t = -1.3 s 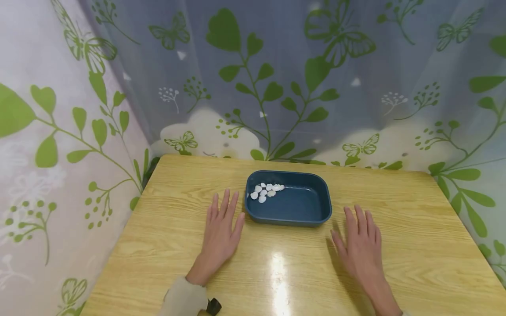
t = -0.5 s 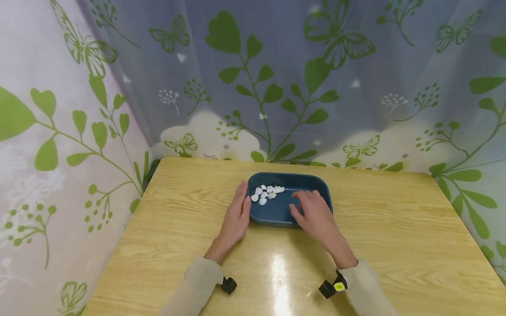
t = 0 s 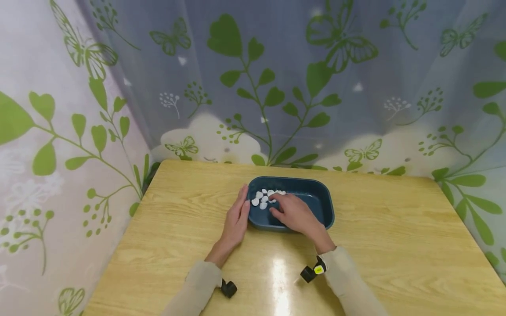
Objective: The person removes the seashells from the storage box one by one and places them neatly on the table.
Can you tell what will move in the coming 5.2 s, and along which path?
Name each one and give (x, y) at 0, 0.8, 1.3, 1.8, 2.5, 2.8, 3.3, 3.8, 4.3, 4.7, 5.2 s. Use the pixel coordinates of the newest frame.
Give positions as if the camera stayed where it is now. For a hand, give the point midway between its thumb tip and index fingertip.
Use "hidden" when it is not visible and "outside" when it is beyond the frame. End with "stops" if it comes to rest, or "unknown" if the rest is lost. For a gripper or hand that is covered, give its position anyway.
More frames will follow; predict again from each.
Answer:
white seashell: (263, 205) (263, 206) (268, 210) (269, 210) (273, 211) stops

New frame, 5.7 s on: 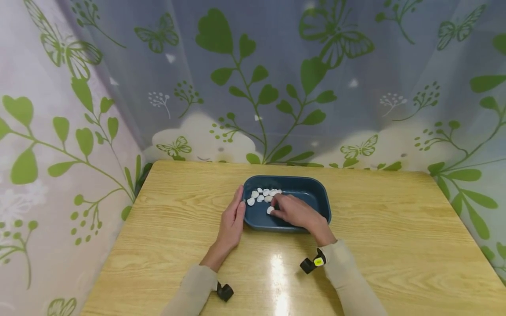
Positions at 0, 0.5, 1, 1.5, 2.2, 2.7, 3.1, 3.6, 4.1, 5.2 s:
white seashell: (270, 210) (268, 212) (262, 237) (257, 249) stops
right hand: (270, 208) (267, 211) (262, 233) (257, 245) (257, 242) (256, 241) (257, 241) (260, 238) (268, 222) (270, 198)

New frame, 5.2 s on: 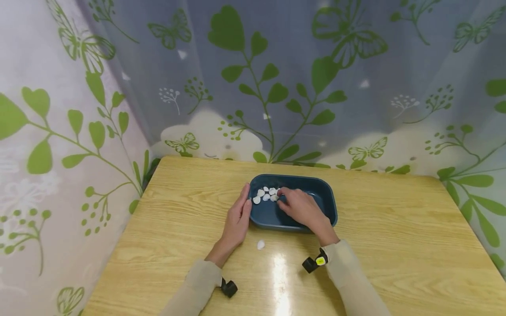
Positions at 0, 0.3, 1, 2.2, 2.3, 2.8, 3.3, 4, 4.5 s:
cream seashell: (274, 197) (275, 202) (276, 205) (276, 205) (276, 205) (276, 206) (276, 207) stops
right hand: (276, 197) (274, 200) (276, 203) (276, 204) (276, 204) (276, 204) (276, 204) stops

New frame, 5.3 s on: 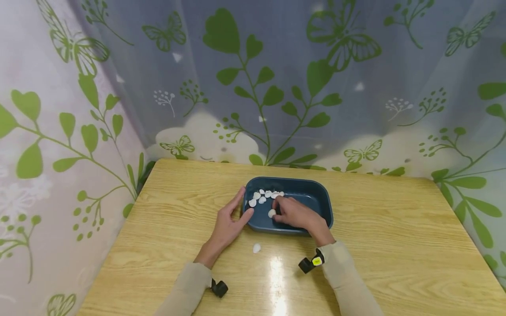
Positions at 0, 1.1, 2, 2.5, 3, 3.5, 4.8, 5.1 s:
cream seashell: (272, 213) (273, 213) (267, 254) stops
right hand: (272, 211) (272, 211) (268, 249) stops

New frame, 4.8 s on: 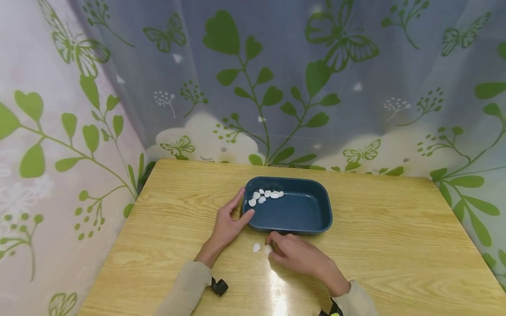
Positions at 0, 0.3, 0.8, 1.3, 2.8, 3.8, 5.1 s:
white seashell: (262, 199) (262, 199) (262, 199) (262, 199) (263, 209) (263, 211) (269, 216)
right hand: (268, 244) (267, 247) (273, 231) (273, 215) (263, 205) (263, 208) (269, 213)

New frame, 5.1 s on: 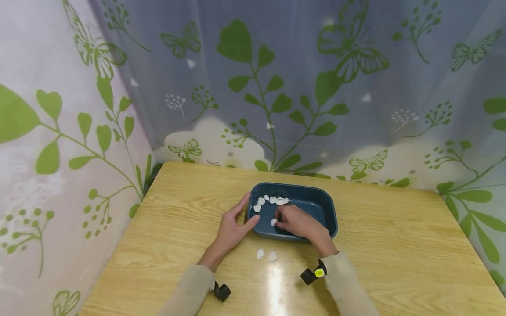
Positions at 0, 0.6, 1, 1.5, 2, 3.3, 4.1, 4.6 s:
white seashell: (274, 222) (277, 222) (279, 225) (283, 232) (288, 248) (284, 258) stops
right hand: (273, 219) (276, 220) (279, 223) (284, 229) (288, 243) (283, 253) (283, 242) (281, 220)

